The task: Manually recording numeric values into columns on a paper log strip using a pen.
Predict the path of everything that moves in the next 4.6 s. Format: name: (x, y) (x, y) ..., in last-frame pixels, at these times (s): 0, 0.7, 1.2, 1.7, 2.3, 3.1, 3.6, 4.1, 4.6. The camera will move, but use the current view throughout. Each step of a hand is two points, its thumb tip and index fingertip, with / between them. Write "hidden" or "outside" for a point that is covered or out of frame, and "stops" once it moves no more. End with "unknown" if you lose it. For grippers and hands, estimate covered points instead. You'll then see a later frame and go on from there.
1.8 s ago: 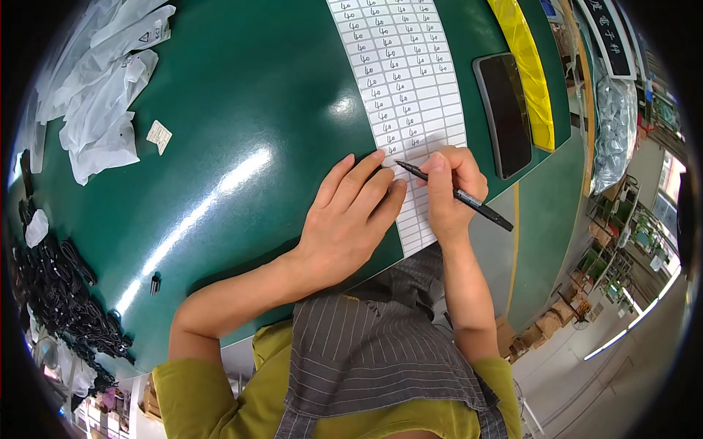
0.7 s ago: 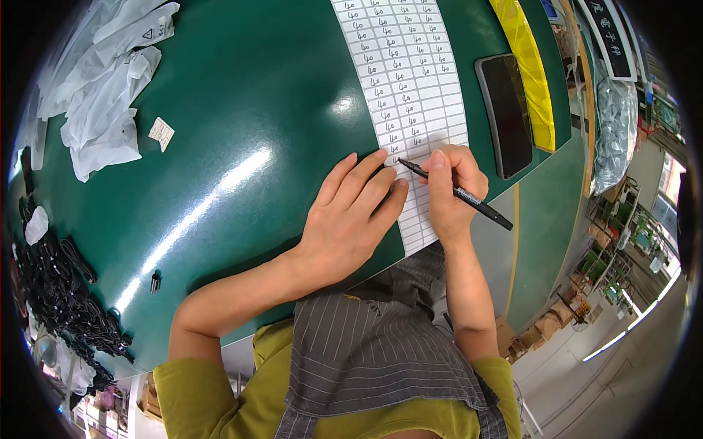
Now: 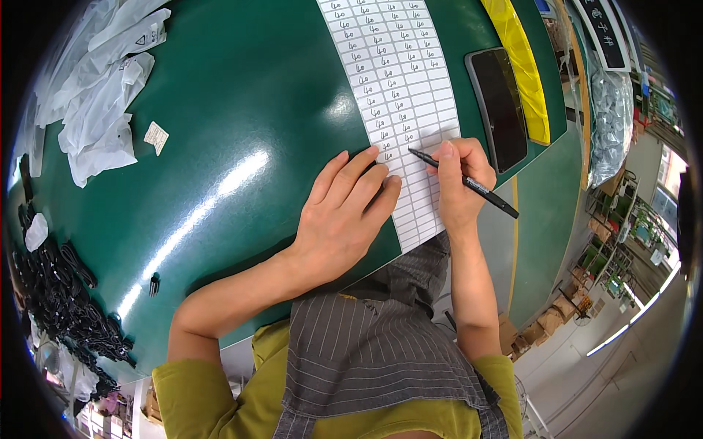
black marker pen: (464, 182) (469, 182) (454, 203) (446, 198) (451, 198) (461, 189) (467, 190) (486, 198) (446, 203)
right hand: (441, 140)/(440, 152) (449, 138)/(445, 151) (425, 161)/(428, 171) (417, 158)/(419, 170) (422, 156)/(424, 169) (444, 150)/(438, 160) (445, 148)/(442, 161) (468, 156)/(461, 167) (418, 164)/(421, 174)

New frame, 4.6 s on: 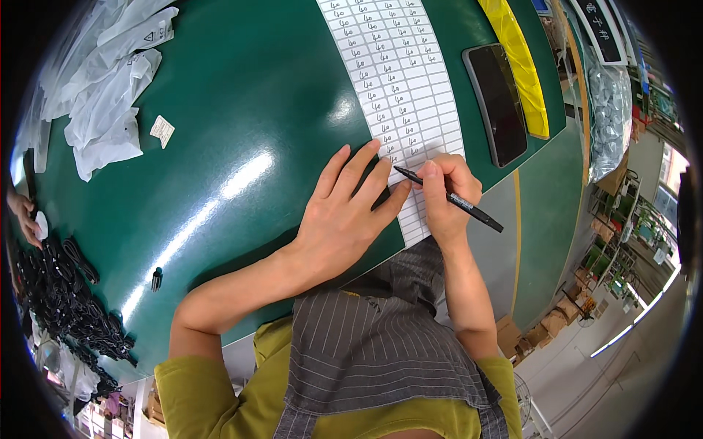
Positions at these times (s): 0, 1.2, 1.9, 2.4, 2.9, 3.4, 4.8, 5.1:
black marker pen: (449, 198) (474, 188) (467, 191) (470, 189) (462, 151) (522, 178) (444, 139) (444, 137)
long white gridded paper strip: (399, 80) (399, 80) (399, 80) (399, 80) (386, 50) (385, 54) (373, 36) (373, 36)
left hand: (376, 206)/(399, 183) (377, 208)/(400, 184) (376, 206)/(405, 185) (374, 208)/(401, 185) (380, 241)/(405, 213) (381, 198)/(400, 169) stops
right hand: (421, 159)/(424, 169) (457, 151)/(451, 165) (449, 151)/(447, 162) (455, 150)/(449, 163) (449, 110)/(439, 126) (513, 129)/(498, 137) (404, 98)/(413, 114) (407, 96)/(415, 114)

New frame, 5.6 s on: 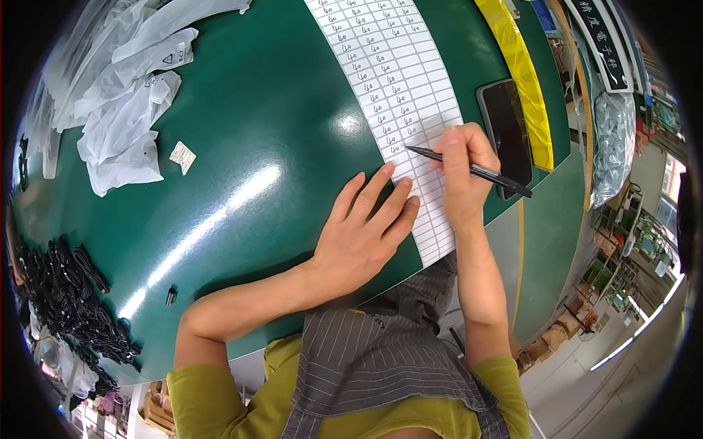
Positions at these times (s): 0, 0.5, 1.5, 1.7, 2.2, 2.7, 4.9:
black marker pen: (469, 169) (470, 166) (489, 176) (470, 195) (455, 184) (459, 187) (460, 199)
right hand: (441, 128)/(440, 145) (443, 126)/(442, 139) (460, 132)/(458, 146) (442, 148)/(444, 162) (423, 147)/(428, 158) (427, 146)/(434, 163) (439, 158)/(438, 169)

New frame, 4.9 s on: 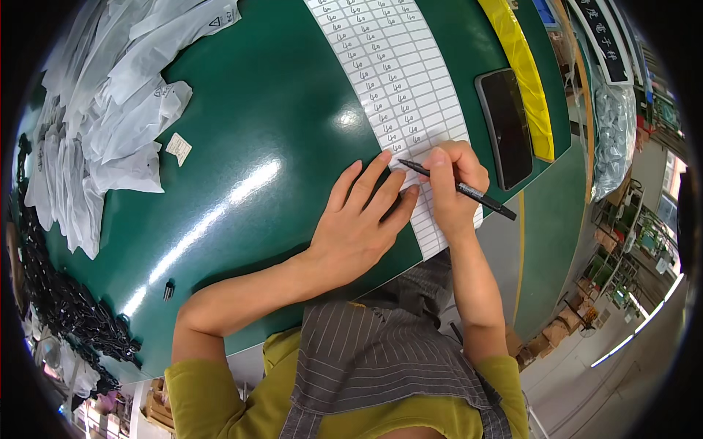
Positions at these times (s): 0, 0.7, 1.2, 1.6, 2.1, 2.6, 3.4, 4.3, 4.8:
black marker pen: (457, 188) (457, 186) (459, 183) (472, 178) (472, 175) (473, 179) outside (525, 367) (478, 312)
right hand: (434, 146)/(434, 158) (426, 145)/(432, 160) (428, 143)/(430, 158) (452, 136)/(447, 150) (445, 135)/(445, 148) (449, 137)/(446, 152) outside (532, 354)/(536, 347) (473, 294)/(486, 286)

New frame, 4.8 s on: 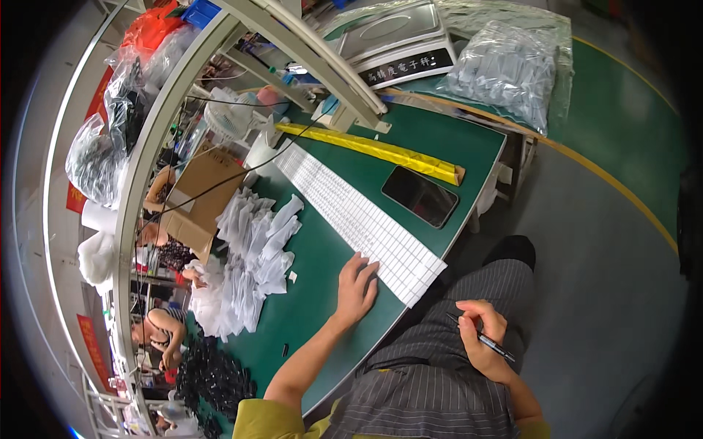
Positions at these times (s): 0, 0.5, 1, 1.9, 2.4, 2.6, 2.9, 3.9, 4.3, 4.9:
black marker pen: (483, 338) (523, 309) (491, 330) (464, 302) (464, 313) (461, 315) (453, 317) (429, 323) (442, 327) (448, 314)
left hand: (373, 281)/(376, 263) (373, 266)/(375, 252) (388, 271)/(389, 257) (397, 274)/(392, 259) (393, 281)/(389, 264) (390, 281)/(387, 263) (373, 275)/(374, 261) (386, 283)/(385, 266) stops
right hand: (456, 316)/(459, 302) (512, 282)/(524, 273) (475, 290)/(473, 276) (449, 279)/(447, 268) (453, 283)/(451, 273) (451, 286)/(449, 277) (433, 288)/(427, 278) (426, 302)/(416, 294) (435, 299)/(429, 295) (442, 290)/(435, 282)

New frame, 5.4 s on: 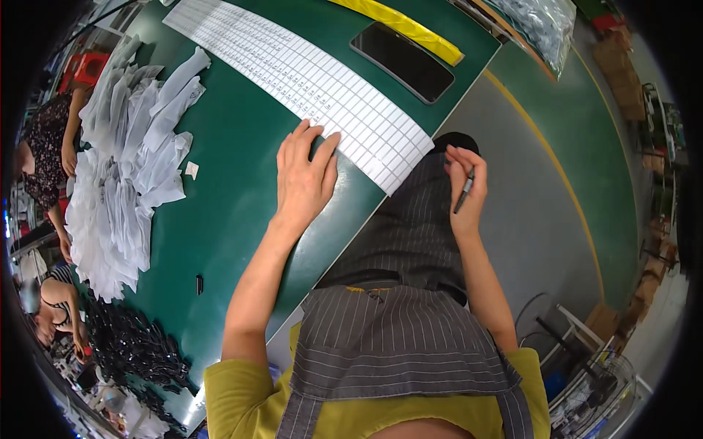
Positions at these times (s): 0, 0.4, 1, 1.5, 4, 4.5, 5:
black marker pen: (466, 189) (470, 189) (365, 55) (333, 56) stops
left hand: (331, 157)/(336, 135) (326, 169)/(334, 146) (268, 94)/(276, 76) (273, 96)/(282, 80) unknown
right hand: (455, 161)/(456, 148) (454, 158)/(460, 143) (328, 53)/(321, 38) (306, 57)/(316, 61) (302, 54)/(314, 59) (304, 52)/(316, 58) (300, 60)/(313, 63)

